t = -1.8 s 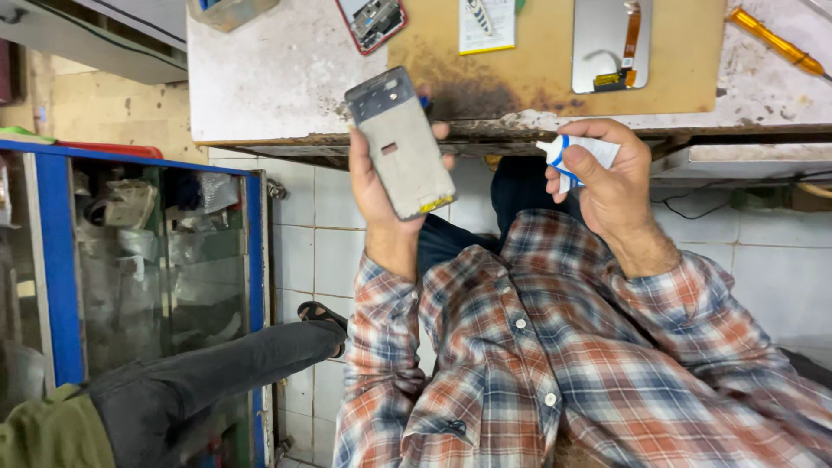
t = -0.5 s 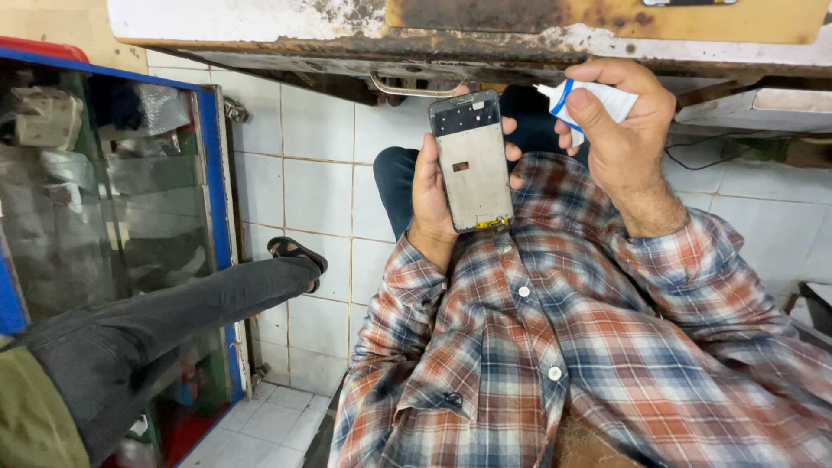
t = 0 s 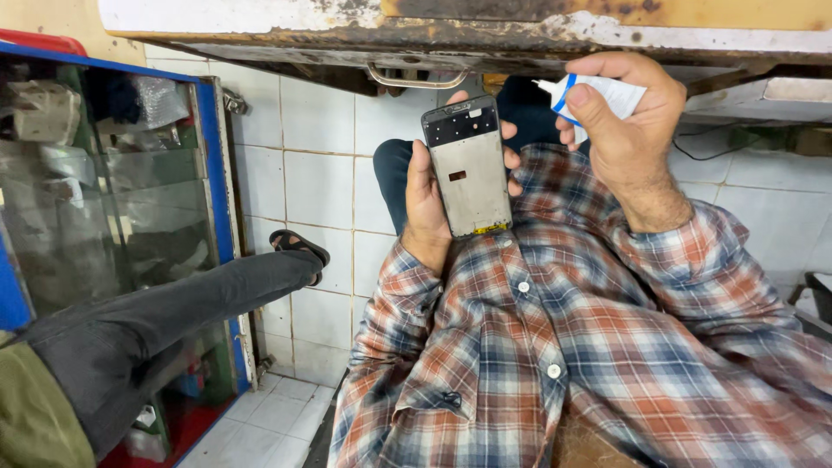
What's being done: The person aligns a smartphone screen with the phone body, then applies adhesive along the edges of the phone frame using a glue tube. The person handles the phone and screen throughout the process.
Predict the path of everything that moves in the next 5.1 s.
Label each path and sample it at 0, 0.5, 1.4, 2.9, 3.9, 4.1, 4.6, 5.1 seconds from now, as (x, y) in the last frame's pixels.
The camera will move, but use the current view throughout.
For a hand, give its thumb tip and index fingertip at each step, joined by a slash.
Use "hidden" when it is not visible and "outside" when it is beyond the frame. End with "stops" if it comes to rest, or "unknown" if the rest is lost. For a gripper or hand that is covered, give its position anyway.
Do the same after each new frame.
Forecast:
grey phone body frame: (468, 166) (495, 172) (501, 173) (504, 172) (507, 168) (511, 170) (506, 174) (500, 171)
white and blue glue tube: (594, 96) (586, 112) (574, 124) (571, 123) (588, 114) (581, 104) (555, 104) (579, 97)
left hand: (413, 139)/(460, 95) (445, 138)/(492, 104) (457, 135)/(504, 104) (464, 138)/(507, 108) (470, 141)/(504, 104) (477, 148)/(503, 105) (473, 147)/(497, 108) (460, 141)/(493, 106)
right hand: (574, 91)/(574, 79) (561, 110)/(563, 91) (551, 124)/(553, 106) (547, 123)/(549, 105) (565, 111)/(577, 93) (556, 107)/(584, 87) (527, 109)/(570, 73) (550, 97)/(591, 67)

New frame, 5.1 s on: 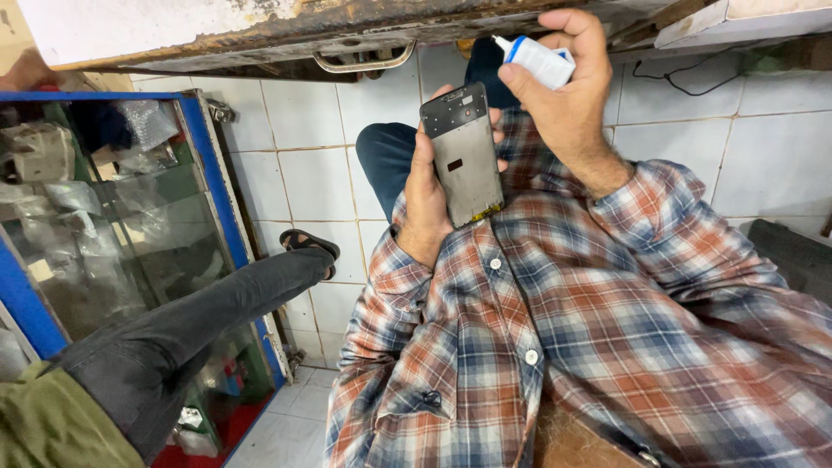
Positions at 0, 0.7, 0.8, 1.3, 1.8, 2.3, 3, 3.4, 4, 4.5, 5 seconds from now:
grey phone body frame: (464, 155) (462, 155) (462, 155) (463, 156) (462, 155) (462, 156) (463, 156) (461, 154) (431, 90) stops
white and blue glue tube: (537, 61) (519, 100) (519, 101) (518, 101) (520, 101) (521, 101) (526, 100) (525, 98) (578, 11) outside outside
left hand: (413, 131)/(448, 86) (408, 129)/(480, 114) (409, 130)/(480, 114) (410, 131)/(481, 115) (409, 131)/(481, 114) (408, 131)/(478, 111) (407, 129)/(474, 105) (408, 129)/(473, 104) (361, 62)/(451, 28) (365, 55)/(446, 27) (369, 52)/(452, 27)
right hand: (506, 67)/(544, 26) (498, 103)/(503, 79) (497, 104)/(501, 80) (496, 103)/(500, 80) (499, 104)/(503, 79) (502, 102)/(510, 76) (508, 101)/(514, 75) (508, 102)/(513, 76) (545, 17)/outside (484, 2)/outside (478, 7)/outside

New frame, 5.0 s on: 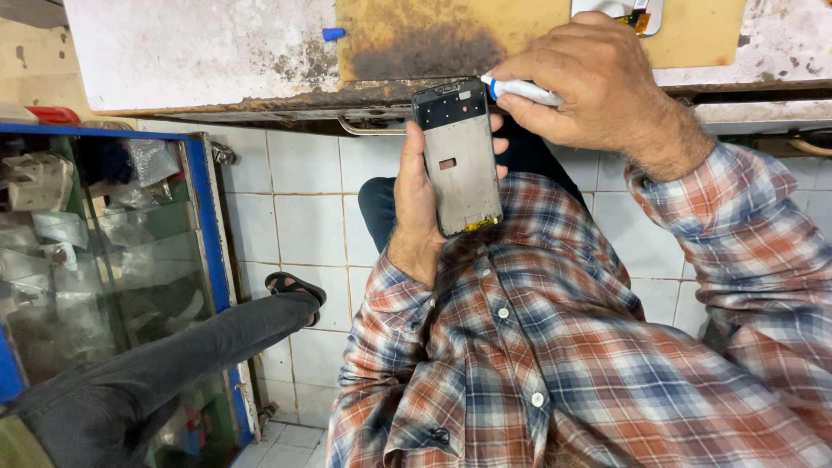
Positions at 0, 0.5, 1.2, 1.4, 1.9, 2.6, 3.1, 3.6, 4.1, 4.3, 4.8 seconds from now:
white and blue glue tube: (523, 91) (524, 91) (526, 90) (526, 90) (528, 91) (532, 94) (533, 94) (535, 95) (535, 96) (535, 98) (538, 105)
left hand: (405, 122)/(478, 108) (405, 123)/(478, 108) (403, 123)/(476, 107) (403, 123)/(476, 107) (405, 122)/(477, 107) (406, 123)/(479, 108) (407, 123)/(480, 105) (410, 122)/(481, 105) (410, 123)/(480, 105) (410, 123)/(480, 104) (424, 135)/(462, 100)

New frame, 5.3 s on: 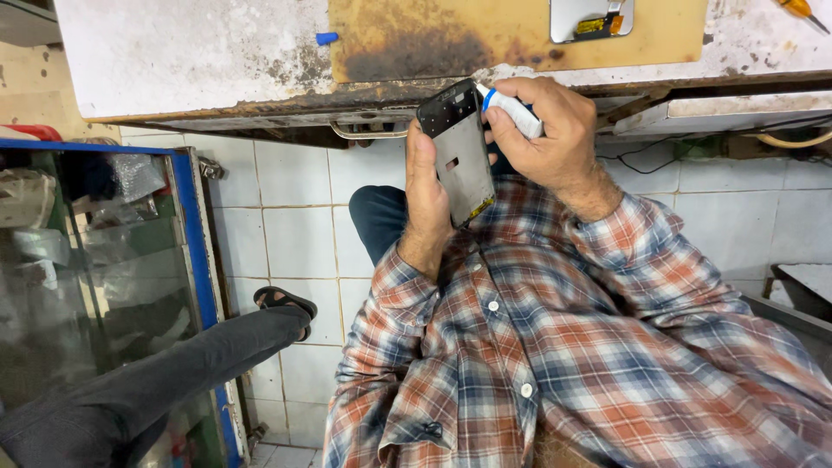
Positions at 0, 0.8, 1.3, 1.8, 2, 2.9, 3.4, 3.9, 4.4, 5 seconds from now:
white and blue glue tube: (511, 110) (512, 114) (513, 117) (514, 121) (515, 122) (516, 137) (516, 141) (514, 146) (514, 153) (511, 160)
right hand: (492, 105)/(499, 83) (494, 109)/(503, 90) (493, 112)/(501, 95) (496, 115)/(504, 97) (497, 117)/(503, 100) (497, 129)/(505, 111) (497, 134)/(505, 116) (496, 141)/(506, 122) (493, 147)/(502, 127) (492, 153)/(500, 137)

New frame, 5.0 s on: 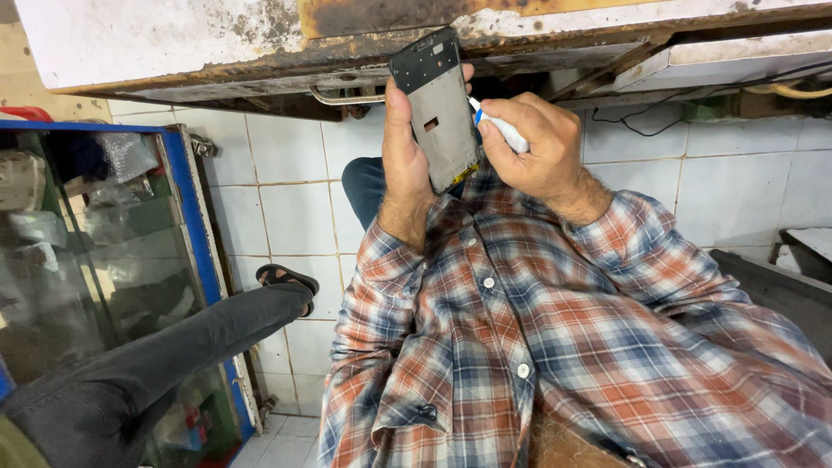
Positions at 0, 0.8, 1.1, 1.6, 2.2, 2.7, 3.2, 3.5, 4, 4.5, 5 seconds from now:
white and blue glue tube: (501, 127) (502, 140) (503, 144) (502, 156) (504, 161) (505, 169) (505, 174) (507, 174) (508, 178) (509, 181) (515, 183)
left hand: (388, 92)/(428, 59) (383, 92)/(423, 58) (382, 93)/(423, 58) (380, 93)/(420, 54) (377, 92)/(418, 57) (376, 90)/(415, 55) (374, 91)/(418, 57) (372, 91)/(425, 62) (371, 91)/(425, 63) (370, 93)/(432, 67) (367, 95)/(437, 74)
right hand: (480, 121)/(488, 102) (483, 132)/(488, 117) (484, 138)/(491, 121) (483, 149)/(490, 133) (487, 156)/(491, 142) (488, 162)/(493, 150) (486, 166)/(492, 155) (486, 169)/(493, 159) (489, 173)/(495, 163) (490, 176)/(496, 164) (499, 180)/(506, 167)

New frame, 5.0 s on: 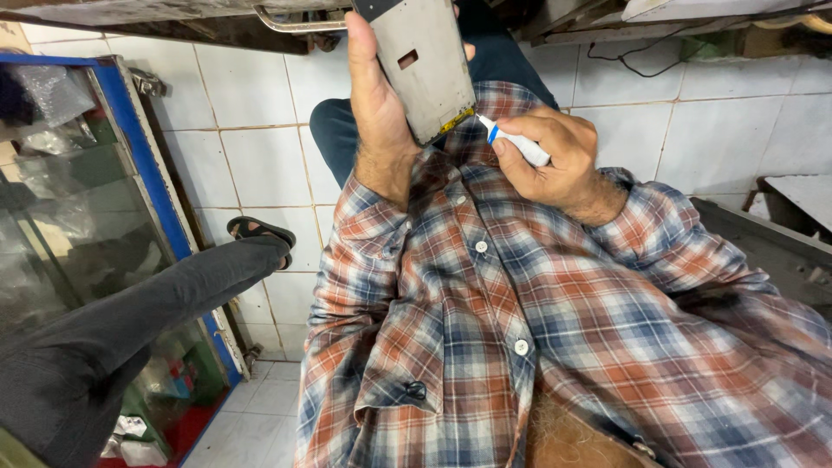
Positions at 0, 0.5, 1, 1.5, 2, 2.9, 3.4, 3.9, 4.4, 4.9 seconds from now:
grey phone body frame: (415, 44) (374, 37) (385, 87) (473, 103) (466, 112) (462, 63) stops
white and blue glue tube: (519, 143) (535, 62) (541, 9) outside outside (556, 11) (550, 3) outside outside outside
left hand: (342, 31)/(429, 4) (287, 79)/outside (257, 169)/(320, 52) (361, 80)/(452, 41) (409, 82)/(487, 74) (397, 30)/(484, 6) (397, 33)/(481, 7) (394, 30)/(480, 6) (396, 34)/(483, 16) (395, 36)/(480, 20)
right hand: (500, 139)/(509, 124) (527, 81)/(550, 22) (489, 62)/outside (461, 39)/outside (436, 39)/outside (537, 7)/outside outside outside outside outside

